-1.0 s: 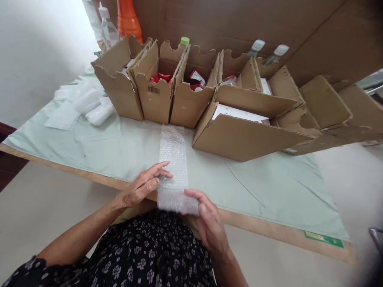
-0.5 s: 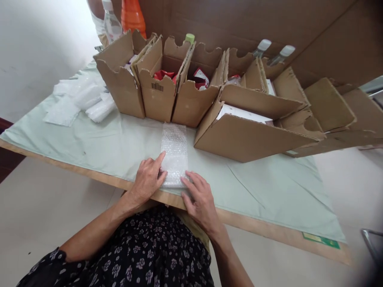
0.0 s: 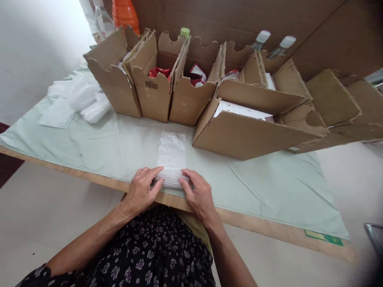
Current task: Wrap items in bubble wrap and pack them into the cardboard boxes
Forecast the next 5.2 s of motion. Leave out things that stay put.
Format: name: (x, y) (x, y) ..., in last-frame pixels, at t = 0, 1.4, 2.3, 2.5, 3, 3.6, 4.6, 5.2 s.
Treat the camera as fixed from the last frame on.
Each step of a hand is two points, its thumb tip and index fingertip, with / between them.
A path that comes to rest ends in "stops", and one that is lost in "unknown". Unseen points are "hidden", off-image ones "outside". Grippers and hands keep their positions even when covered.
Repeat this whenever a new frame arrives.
bubble wrap strip: (172, 166) (171, 169) (171, 179) (172, 182) (194, 190) (301, 130) (279, 130) (363, 206)
left hand: (161, 178)/(164, 169) (164, 162)/(163, 154) (169, 178)/(161, 159) (169, 186)/(169, 164) (189, 185)/(197, 166) (203, 153)/(202, 129) (199, 155)/(200, 132) (212, 147)/(205, 114)
right hand: (183, 180)/(178, 173) (173, 177)/(175, 165) (181, 186)/(176, 178) (179, 187)/(176, 174) (214, 195)/(209, 181) (323, 117)/(331, 122) (289, 123)/(275, 128) (290, 145)/(287, 135)

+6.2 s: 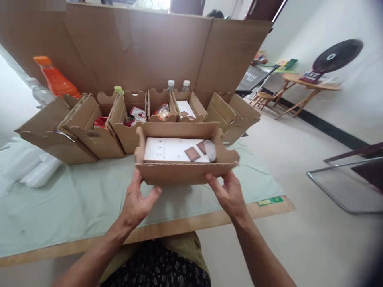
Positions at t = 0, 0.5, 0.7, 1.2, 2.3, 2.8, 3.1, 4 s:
cardboard box with white carton: (183, 156) (238, 167) (237, 167) (242, 157) (223, 130) (217, 123) (209, 116) (209, 116)
cardboard box with white carton: (188, 108) (188, 108) (188, 108) (188, 108) (188, 108) (188, 108) (188, 108) (233, 188)
left hand: (153, 188)/(145, 166) (197, 166)/(191, 149) (195, 169)/(190, 151) (193, 172)/(191, 153) (193, 173)/(193, 155) (192, 173)/(194, 155) (193, 173)/(194, 156) (183, 189)/(174, 163)
right hand: (201, 171)/(203, 165) (239, 196)/(252, 181) (240, 193)/(247, 181) (226, 180)/(266, 171) (211, 151)/(244, 138) (207, 149)/(215, 137) (206, 145)/(209, 135) (285, 239)/(307, 210)

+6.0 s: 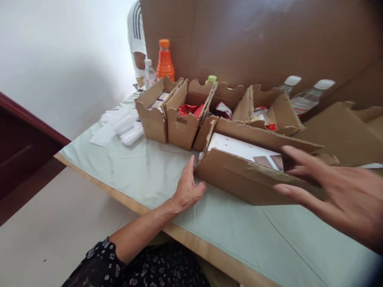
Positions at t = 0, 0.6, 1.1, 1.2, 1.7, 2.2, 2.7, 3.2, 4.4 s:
short bubble wrap sheet: (117, 122) (117, 122) (120, 125) (136, 141) (201, 210) (210, 211) (223, 220) hidden (117, 156)
bubble wrap strip: (132, 135) (132, 135) (132, 135) (132, 135) (132, 135) (132, 132) (162, 176) (162, 181) (201, 214)
left hand: (199, 180)/(193, 154) (138, 132)/(136, 124) (112, 130)/(112, 135) (133, 152)/(133, 155) (195, 252)/(201, 249) (130, 140)/(129, 135) (162, 197)/(162, 173) unknown

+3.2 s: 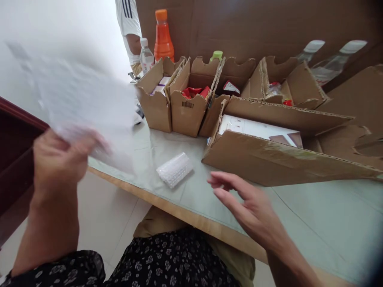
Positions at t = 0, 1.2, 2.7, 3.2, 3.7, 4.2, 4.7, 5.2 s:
cardboard box with white carton: (275, 147) (275, 147) (275, 147) (275, 147) (275, 147) (273, 150) (269, 143) (269, 143)
bubble wrap strip: (175, 170) (218, 201) (333, 249) (337, 235) (231, 196) (248, 202) (248, 202) (233, 198)
right hand: (214, 188)/(208, 173) (234, 214)/(229, 212) unknown

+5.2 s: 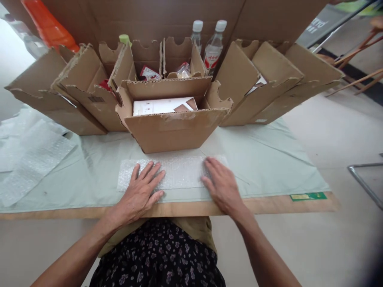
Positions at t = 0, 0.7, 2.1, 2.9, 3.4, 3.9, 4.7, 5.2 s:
bubble wrap strip: (175, 172) (175, 174) (118, 194) (125, 170) (119, 177) (121, 176) (118, 186) (116, 183)
left hand: (161, 189)/(165, 173) (127, 178)/(125, 178) (94, 215)/(118, 193) (115, 190)/(111, 172) (113, 203)/(119, 195) (116, 201)/(117, 191) (114, 192)/(115, 182) (104, 193)/(98, 176)
right hand: (200, 177)/(198, 164) (220, 169)/(222, 168) (133, 242)/(122, 230) (145, 199)/(134, 194) (139, 193)/(132, 190) (134, 195)/(126, 194) (131, 192)/(127, 183) (131, 186)/(125, 180)

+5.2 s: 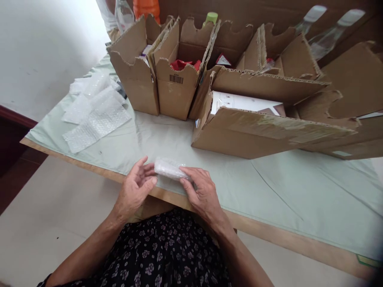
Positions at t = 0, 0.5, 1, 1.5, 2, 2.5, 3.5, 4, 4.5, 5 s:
cardboard box with white carton: (260, 118) (260, 118) (260, 118) (260, 118) (260, 118) (260, 118) (248, 132) (272, 151) (275, 168) (294, 158)
bubble wrap strip: (170, 170) (186, 197) (216, 203) outside (305, 120) (316, 132) (345, 160) stops
left hand: (156, 175)/(149, 156) (184, 199)/(177, 158) (196, 204)/(207, 174) (203, 152)/(204, 152) (201, 153)/(207, 156) (201, 151)/(207, 155) (207, 164)/(204, 142) (211, 181)/(208, 156) (211, 209)/(206, 182) (232, 227)/(257, 196)
right hand: (181, 177)/(176, 169) (187, 202)/(188, 178) (227, 207)/(223, 181) outside (312, 109)/(314, 115) unknown

